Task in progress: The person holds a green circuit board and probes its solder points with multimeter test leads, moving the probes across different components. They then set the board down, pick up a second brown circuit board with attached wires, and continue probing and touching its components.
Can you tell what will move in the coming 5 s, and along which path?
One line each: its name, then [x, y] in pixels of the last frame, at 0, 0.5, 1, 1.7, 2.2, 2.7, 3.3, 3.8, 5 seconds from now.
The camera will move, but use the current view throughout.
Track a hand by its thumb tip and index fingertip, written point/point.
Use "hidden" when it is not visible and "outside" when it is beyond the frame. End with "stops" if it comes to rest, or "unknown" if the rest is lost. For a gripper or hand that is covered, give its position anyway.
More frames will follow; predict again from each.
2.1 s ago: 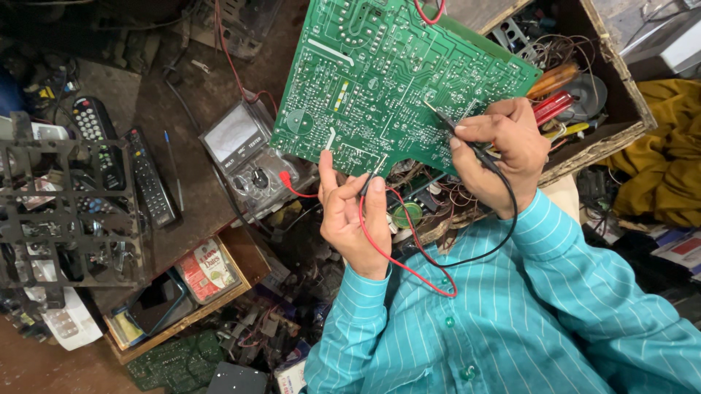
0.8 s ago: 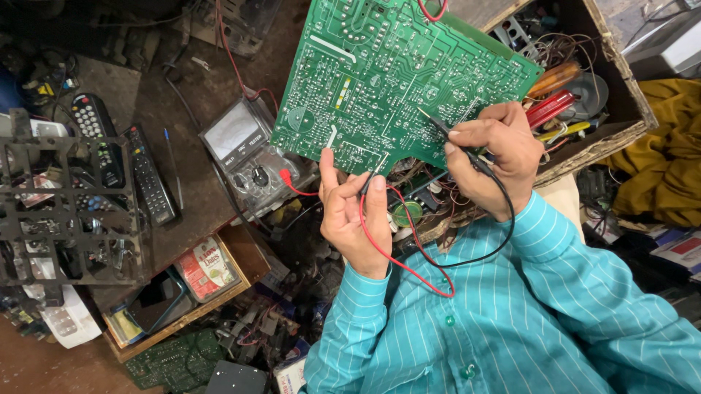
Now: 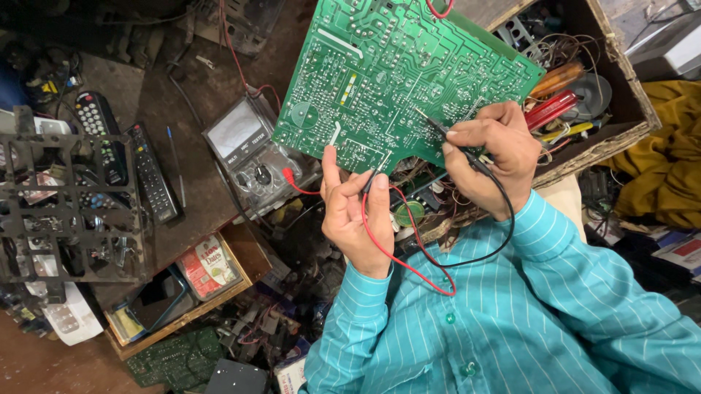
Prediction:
green circuit board: [399, 80] [397, 77] [402, 72] [426, 73] stops
red-wired test probe: [372, 177] [371, 175] [381, 168] [421, 131] stops
black-wired test probe: [449, 135] [443, 137] [471, 124] [503, 103] [488, 116] [481, 118] [480, 117] [477, 119] [476, 128]
left hand: [381, 180]/[372, 173] [382, 178]/[372, 170] [393, 169]/[381, 163] [432, 132]/[418, 128] [433, 129]/[419, 126] [435, 129]/[420, 127] [434, 131]/[421, 127] [435, 129]/[421, 126] [431, 127]/[415, 125]
right hand: [449, 141]/[456, 136] [446, 145]/[452, 139] [472, 137]/[478, 129] [502, 117]/[512, 108] [486, 125]/[499, 115] [478, 125]/[491, 117] [478, 126]/[489, 119] [477, 127]/[487, 118] [476, 136]/[484, 128]

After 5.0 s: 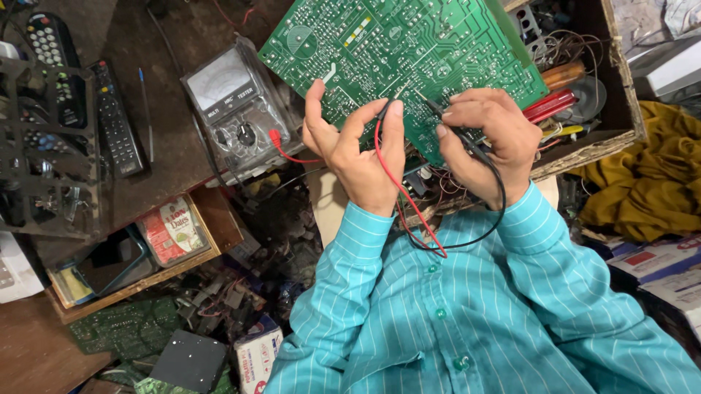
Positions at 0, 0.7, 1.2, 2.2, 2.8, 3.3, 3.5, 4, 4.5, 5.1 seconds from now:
red-wired test probe: [387, 108] [390, 117] [380, 114] [358, 66] [371, 59] [372, 59] [372, 59] [358, 55] stops
black-wired test probe: [445, 116] [452, 100] [477, 48] [480, 45] [436, 72] [432, 72] [431, 72] [431, 69] [431, 56] [436, 57]
left hand: [400, 109]/[385, 104] [404, 119]/[389, 111] [392, 118]/[378, 108] [374, 66]/[358, 58] [384, 63]/[372, 53] [386, 64]/[374, 53] [385, 64]/[373, 54] [371, 56]/[358, 50] [367, 59]/[355, 54] [370, 62]/[357, 54]
right hand: [444, 124]/[452, 117] [444, 124]/[451, 105] [436, 96]/[467, 51] [440, 92]/[471, 53] [437, 87]/[447, 72] [433, 86]/[441, 72] [432, 88]/[439, 72] [432, 85]/[441, 68] [434, 70]/[444, 53] [437, 73]/[446, 52]

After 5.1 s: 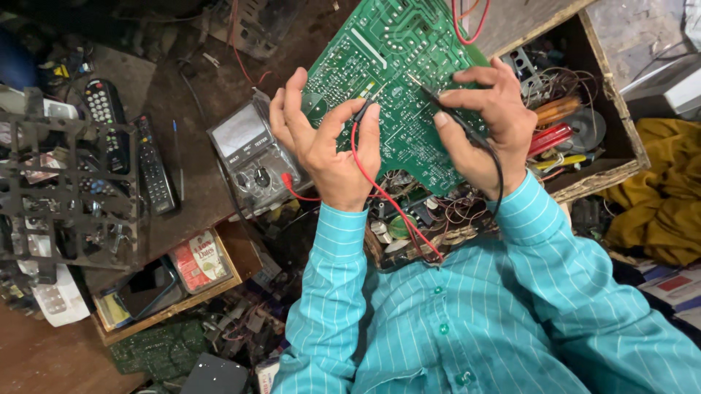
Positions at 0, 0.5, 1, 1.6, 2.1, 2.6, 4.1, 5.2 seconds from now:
green circuit board: [402, 92] [416, 89] stops
red-wired test probe: [364, 108] [382, 107] [383, 107] [384, 106] [382, 107] [380, 107] stops
black-wired test probe: [439, 102] [459, 98] [456, 98] [456, 96] [453, 97] [453, 98] [467, 93] [459, 96]
left hand: [376, 109]/[362, 104] [395, 106]/[381, 99] [393, 110]/[379, 102] [395, 109]/[381, 102] [394, 110]/[380, 102] [393, 109]/[379, 102] [391, 109]/[376, 101] [387, 110]/[372, 103]
right hand: [442, 116]/[449, 98] [460, 113]/[471, 97] [456, 112]/[466, 97] [459, 111]/[466, 95] [456, 113]/[462, 94] [454, 113]/[461, 95] [471, 112]/[479, 92] [462, 114]/[467, 96]

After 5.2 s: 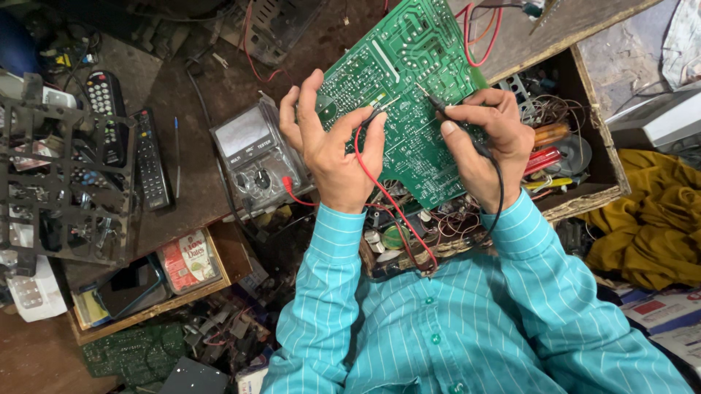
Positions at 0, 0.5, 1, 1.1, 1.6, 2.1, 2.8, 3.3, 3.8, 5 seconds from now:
red-wired test probe: [372, 115] [376, 111] [380, 105] [380, 105] [380, 105] [381, 105] [394, 100] [404, 101] stops
black-wired test probe: [445, 112] [456, 95] [450, 100] [448, 100] [443, 105] [441, 108] [467, 99] [485, 96] [483, 100] [474, 106]
left hand: [382, 120]/[370, 113] [390, 115]/[376, 108] [395, 108]/[381, 103] [395, 108]/[381, 103] [395, 108]/[381, 103] [397, 108]/[383, 104] [409, 101]/[395, 94] [421, 104]/[407, 100] [418, 109]/[403, 106] [419, 102]/[405, 100]
right hand: [447, 128]/[452, 112] [459, 111]/[465, 94] [451, 116]/[458, 101] [450, 116]/[457, 101] [445, 119]/[451, 102] [443, 122]/[448, 106] [470, 114]/[476, 102] [484, 105]/[497, 94] [482, 110]/[492, 101] [473, 111]/[478, 97]

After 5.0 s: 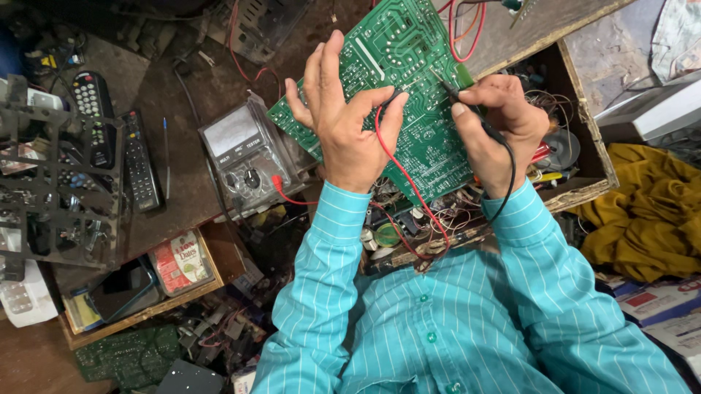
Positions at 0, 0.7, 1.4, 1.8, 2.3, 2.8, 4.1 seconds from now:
green circuit board: [388, 106] [387, 106] [389, 106] [388, 106] [389, 128] stops
red-wired test probe: [390, 98] [390, 92] [392, 92] [392, 93] [374, 114] [466, 248] [280, 215]
black-wired test probe: [461, 103] [455, 107] [450, 107] [448, 107] [469, 109] [499, 227] hidden
grey analog multimeter: [244, 158] [244, 158] [244, 158] [244, 158] [244, 158] [244, 158] [290, 165]
left hand: [406, 100]/[392, 98] [409, 96]/[393, 84] [410, 96]/[397, 86] [409, 98]/[397, 88] [388, 117]/[373, 107] [478, 255]/[474, 223] [306, 181]/[273, 186]
right hand: [460, 108]/[465, 94] [457, 118]/[467, 108] [448, 118]/[455, 105] [448, 118]/[453, 106] [464, 126]/[473, 110] [487, 252]/[490, 236] [447, 266]/[433, 218]

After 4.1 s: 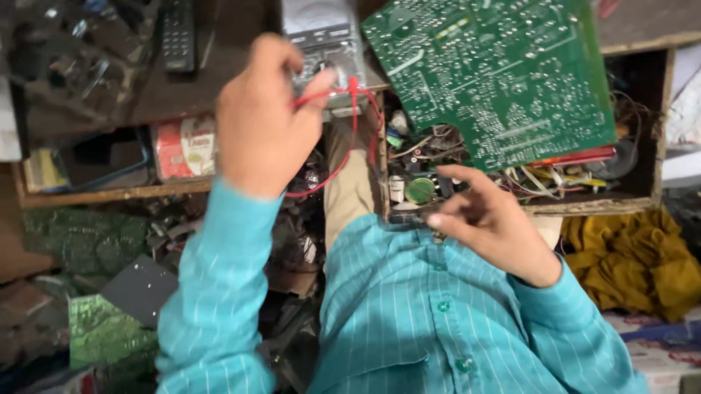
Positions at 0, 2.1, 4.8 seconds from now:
left hand: [328, 78]/[290, 68] [191, 50]/outside unknown
right hand: [436, 224]/[437, 174] [569, 194]/[572, 187] unknown

